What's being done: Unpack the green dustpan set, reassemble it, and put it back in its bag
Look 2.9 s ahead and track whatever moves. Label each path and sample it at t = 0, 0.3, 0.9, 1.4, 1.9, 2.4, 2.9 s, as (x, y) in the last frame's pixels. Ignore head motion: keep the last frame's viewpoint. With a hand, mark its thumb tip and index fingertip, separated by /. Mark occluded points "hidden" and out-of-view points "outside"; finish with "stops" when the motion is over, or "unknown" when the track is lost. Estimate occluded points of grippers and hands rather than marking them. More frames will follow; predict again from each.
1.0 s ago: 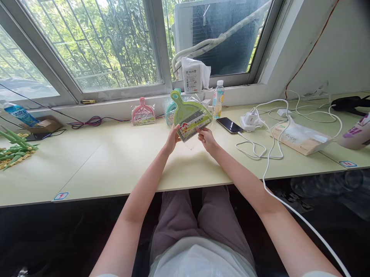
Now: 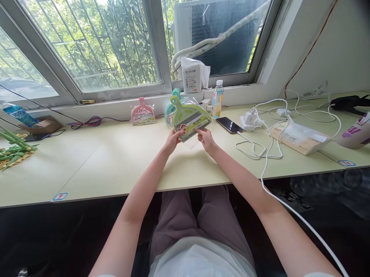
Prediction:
green dustpan set in clear bag: (191, 120) (189, 124) (183, 128) (182, 129) (188, 132) (191, 124) (178, 118)
left hand: (184, 131)/(183, 126) (183, 133)/(181, 125) (175, 134)/(177, 129) (175, 137)/(177, 134) (182, 138)/(185, 137) (181, 135)/(181, 135) (168, 126)/(168, 127)
right hand: (193, 128)/(204, 132) (194, 129)/(195, 131) (202, 130)/(198, 135) (197, 128)/(195, 127) (200, 133)/(204, 124) (203, 129)/(205, 123) (192, 123)/(189, 118)

